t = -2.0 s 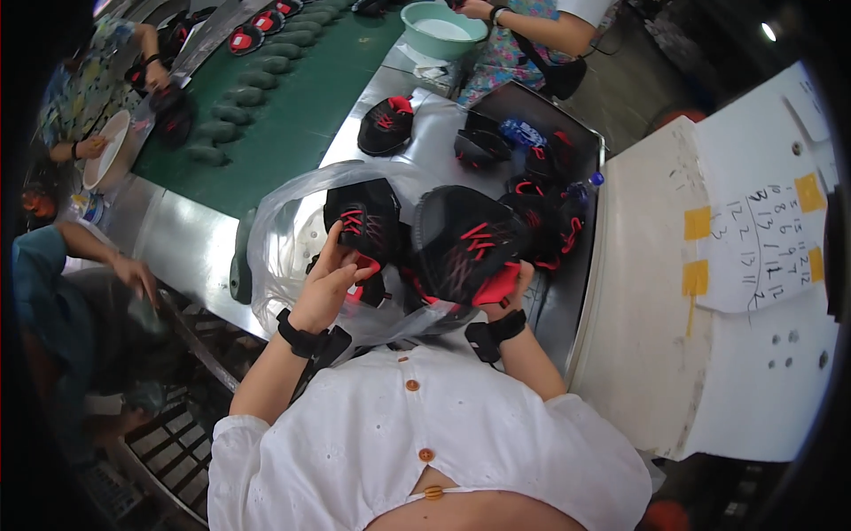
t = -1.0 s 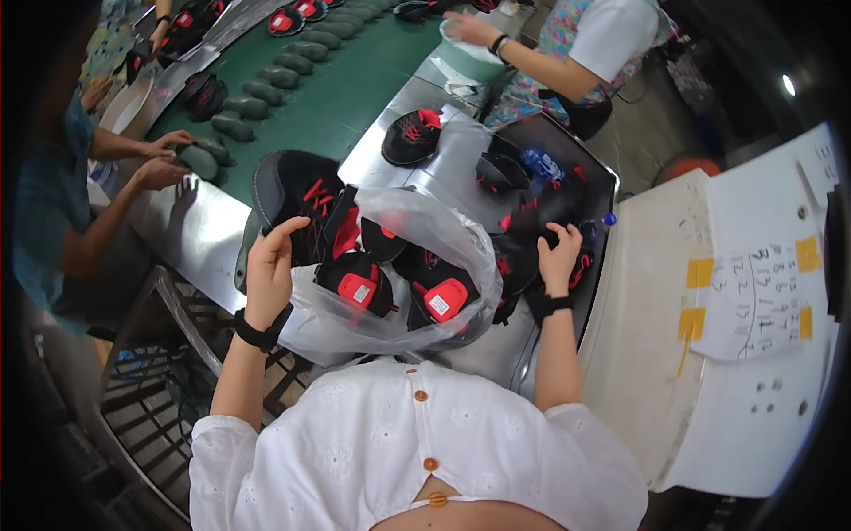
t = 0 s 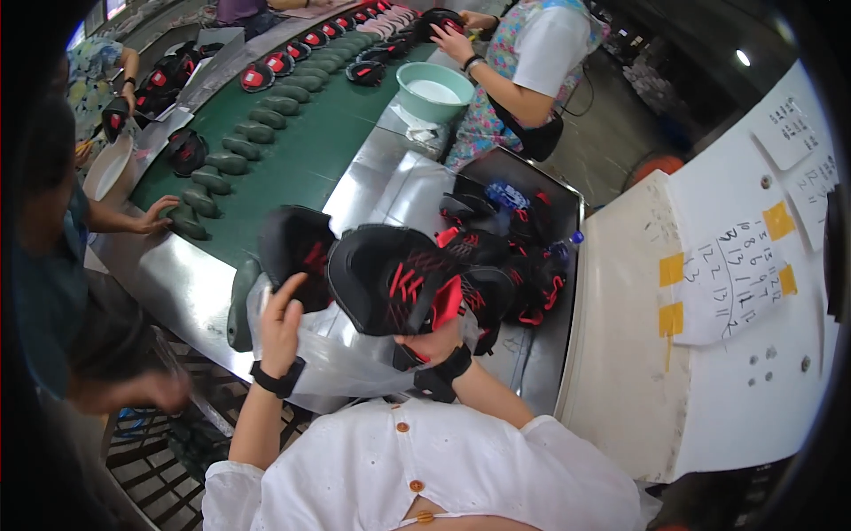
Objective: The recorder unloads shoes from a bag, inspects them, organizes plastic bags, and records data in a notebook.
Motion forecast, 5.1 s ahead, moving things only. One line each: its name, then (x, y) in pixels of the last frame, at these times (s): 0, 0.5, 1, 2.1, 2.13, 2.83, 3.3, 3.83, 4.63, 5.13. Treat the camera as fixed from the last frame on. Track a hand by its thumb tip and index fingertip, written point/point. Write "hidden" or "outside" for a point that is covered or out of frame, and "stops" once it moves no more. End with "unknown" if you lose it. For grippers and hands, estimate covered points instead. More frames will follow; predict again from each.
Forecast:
black and red shoe upper: (298, 252) (295, 273) (289, 256) (290, 268) (281, 275) (150, 180) (193, 160) stops
black and red shoe upper: (395, 281) (516, 225) (516, 225) (516, 225) (516, 225) (516, 225) (516, 225) (516, 225) hidden hidden
black and red shoe upper: (362, 268) (362, 268) (354, 287) (466, 221) (467, 223) (544, 275) stops
black and red shoe upper: (409, 336) (409, 336) (409, 336) (409, 336) (409, 336) (409, 336) (427, 321) (422, 331) (354, 301) (346, 326)
left hand: (304, 304)/(303, 281) (298, 310)/(292, 283) (308, 315)/(298, 275) (264, 293)/(262, 272) (259, 294)/(256, 274) (256, 191)/(258, 185) (382, 360)/(392, 317) (402, 354)/(397, 299) (299, 274)/(294, 272) (337, 277)/(350, 279)
right hand: (431, 302)/(401, 283) (496, 278)/(472, 278) (363, 297)/(367, 294) (489, 222)/(485, 213) (510, 228)/(513, 218) (482, 295)/(479, 290) (453, 326)/(457, 301) (421, 325)/(426, 312) (403, 320)/(407, 301) (371, 332)/(365, 296)

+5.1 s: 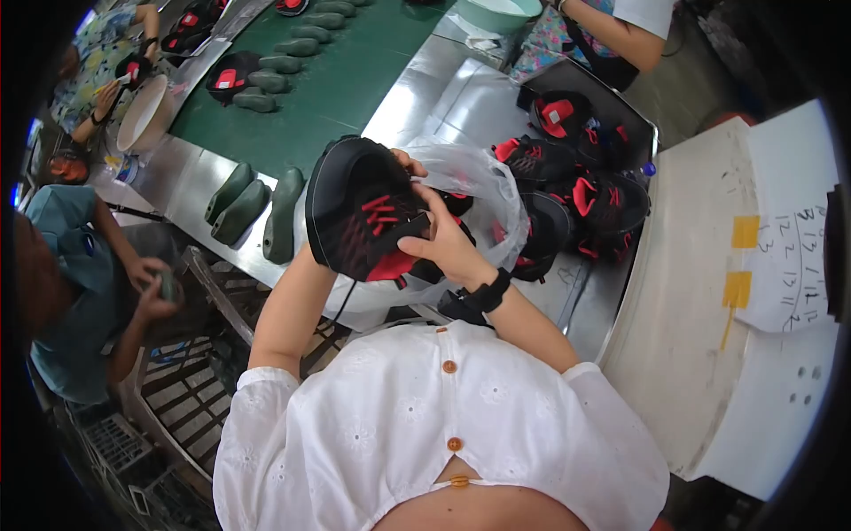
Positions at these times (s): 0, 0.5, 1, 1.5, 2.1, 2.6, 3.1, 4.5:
black and red shoe upper: (366, 210) (340, 173) (337, 191) (330, 140) (383, 162) (355, 147) (321, 195) (230, 87)
black and red shoe upper: (432, 263) (434, 244) (505, 168) (537, 162) hidden hidden hidden hidden
black and red shoe upper: hidden (425, 197) (425, 197) (427, 194) (569, 144) (566, 160) hidden hidden
black and red shoe upper: hidden hidden hidden hidden (435, 217) (437, 219) (567, 171) hidden
clear plastic bag: (452, 219) (452, 219) (452, 219) (452, 219) (452, 219) (452, 219) (452, 219) (393, 178)
left hand: (378, 167)/(393, 171) (325, 181)/(311, 154) (337, 214)/(346, 200) (341, 187)/(338, 144) (401, 200)/(391, 151) (379, 201)/(365, 156) (330, 230)/(307, 189) (253, 199)/(252, 170)
right hand: (411, 232)/(411, 193) (434, 228)/(425, 213) (524, 186)/(541, 159) (449, 192)/(443, 177) (585, 159)/(575, 149) (457, 215)/(458, 185) (588, 172)/(582, 164) (541, 160)/(555, 132)

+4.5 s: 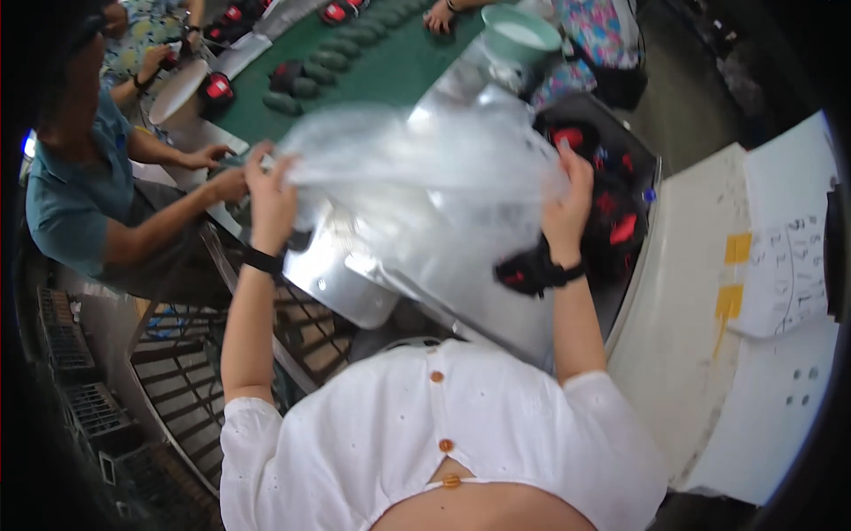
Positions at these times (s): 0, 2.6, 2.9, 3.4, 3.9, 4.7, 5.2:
clear plastic bag: (419, 173) outside outside outside hidden hidden hidden
small crumpled plastic bag: hidden outside (617, 500) outside outside hidden hidden
large translucent bag of plastic bags: hidden outside outside outside outside (588, 530) (613, 515)
left hand: (287, 181)/(292, 153) (551, 526)/(582, 529) (598, 507)/(617, 492) outside outside (590, 518)/(597, 511) (669, 498)/(663, 496)
right hand: (548, 176)/(561, 152) outside outside outside unknown

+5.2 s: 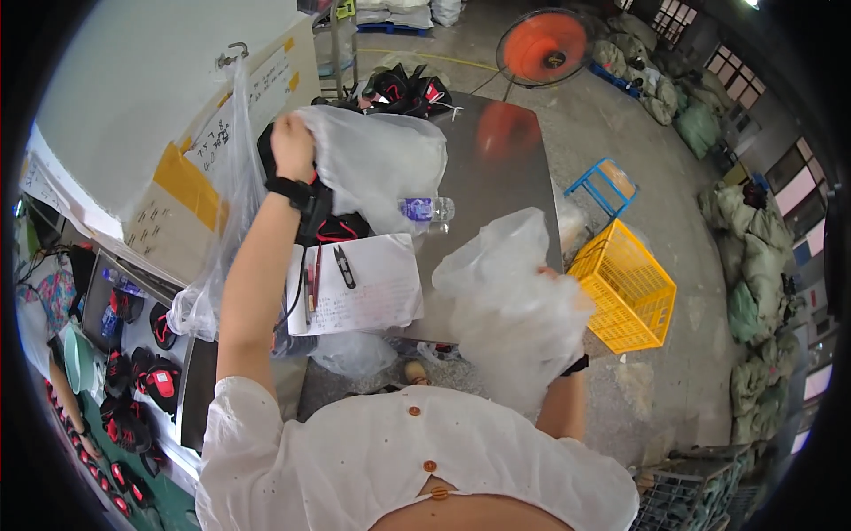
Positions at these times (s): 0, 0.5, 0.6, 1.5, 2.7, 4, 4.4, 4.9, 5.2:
clear plastic bag: hidden (554, 323) (574, 324) (607, 325) (493, 299) hidden hidden (491, 247) (566, 242)
large translucent bag of plastic bags: (372, 166) (398, 167) (398, 167) (398, 167) (398, 167) (398, 167) (415, 165) (487, 141) (484, 162)
water bottle with purple label: (423, 210) (423, 210) (422, 212) (416, 226) (497, 214) (449, 122) (450, 129) stops
water bottle with purple label: (520, 244) (520, 244) (520, 244) (520, 244) (526, 207) (452, 90) (450, 101) stops
left hand: (300, 117)/(308, 124) (418, 161)/(414, 127) (457, 218)/(459, 190) (397, 228)/(400, 217) (511, 229)/(515, 213) (455, 136)/(446, 100) (375, 135)/(371, 119) (363, 106)/(393, 70) (400, 139)/(409, 141)

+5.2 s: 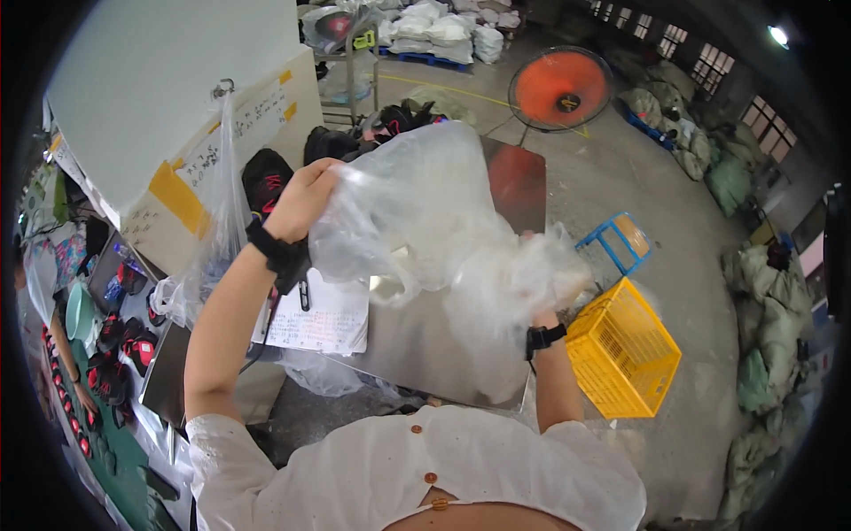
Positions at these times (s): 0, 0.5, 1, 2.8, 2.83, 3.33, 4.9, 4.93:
clear plastic bag: (512, 299) (553, 353) (615, 392) hidden hidden hidden hidden hidden
large translucent bag of plastic bags: (406, 206) (497, 297) (581, 390) (493, 356) (491, 360) (527, 357) (568, 443) (568, 441)
left hand: (338, 177)/(350, 179) (445, 314)/(446, 267) (506, 415)/(511, 393) (436, 379)/(408, 352) (434, 382)/(406, 355) (445, 409)/(437, 392) (558, 474)/(553, 470) (559, 475)/(553, 471)
right hand: (475, 276)/(454, 261) (455, 310)/(451, 297) (561, 352)/(569, 332) (485, 359)/(474, 324) (483, 360)/(470, 326) (522, 342)/(514, 319) (591, 415)/(585, 409) (595, 415)/(589, 410)

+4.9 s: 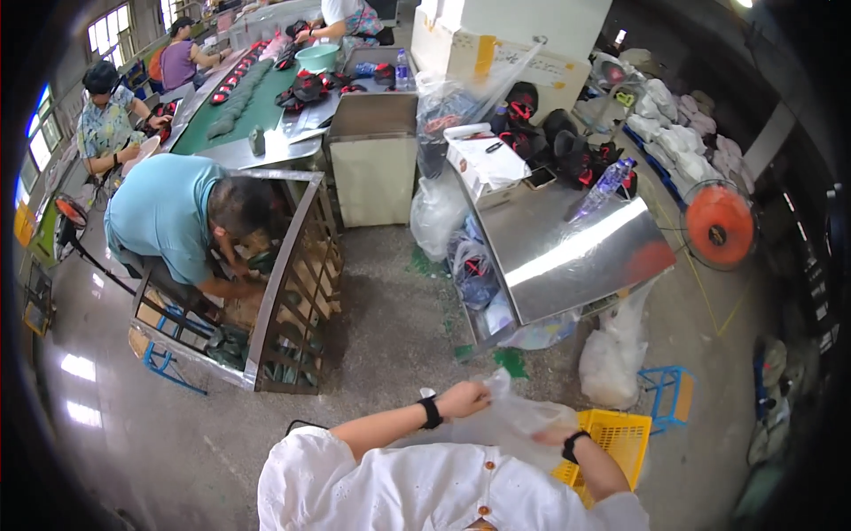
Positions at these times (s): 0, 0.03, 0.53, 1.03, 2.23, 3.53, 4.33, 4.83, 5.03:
large translucent bag of plastic bags: (505, 425) (507, 425) (552, 419) (575, 365) (644, 359) (662, 454) (641, 450) (620, 442) (605, 466)
left hand: (487, 402)/(487, 398) (485, 406)/(483, 403) (554, 421)/(551, 420) (618, 385)/(630, 387) (608, 359)/(603, 351) (642, 466)/(639, 462) (661, 442)/(665, 429) (618, 462)/(636, 459) (595, 476)/(605, 475)
right hand: (535, 445)/(535, 440) (537, 449)/(536, 446) (572, 430)/(568, 428) (547, 399)/(542, 392) (672, 388)/(672, 391) (662, 464)/(666, 455) (627, 470)/(627, 458) (614, 470)/(607, 466) (612, 482)/(602, 482)

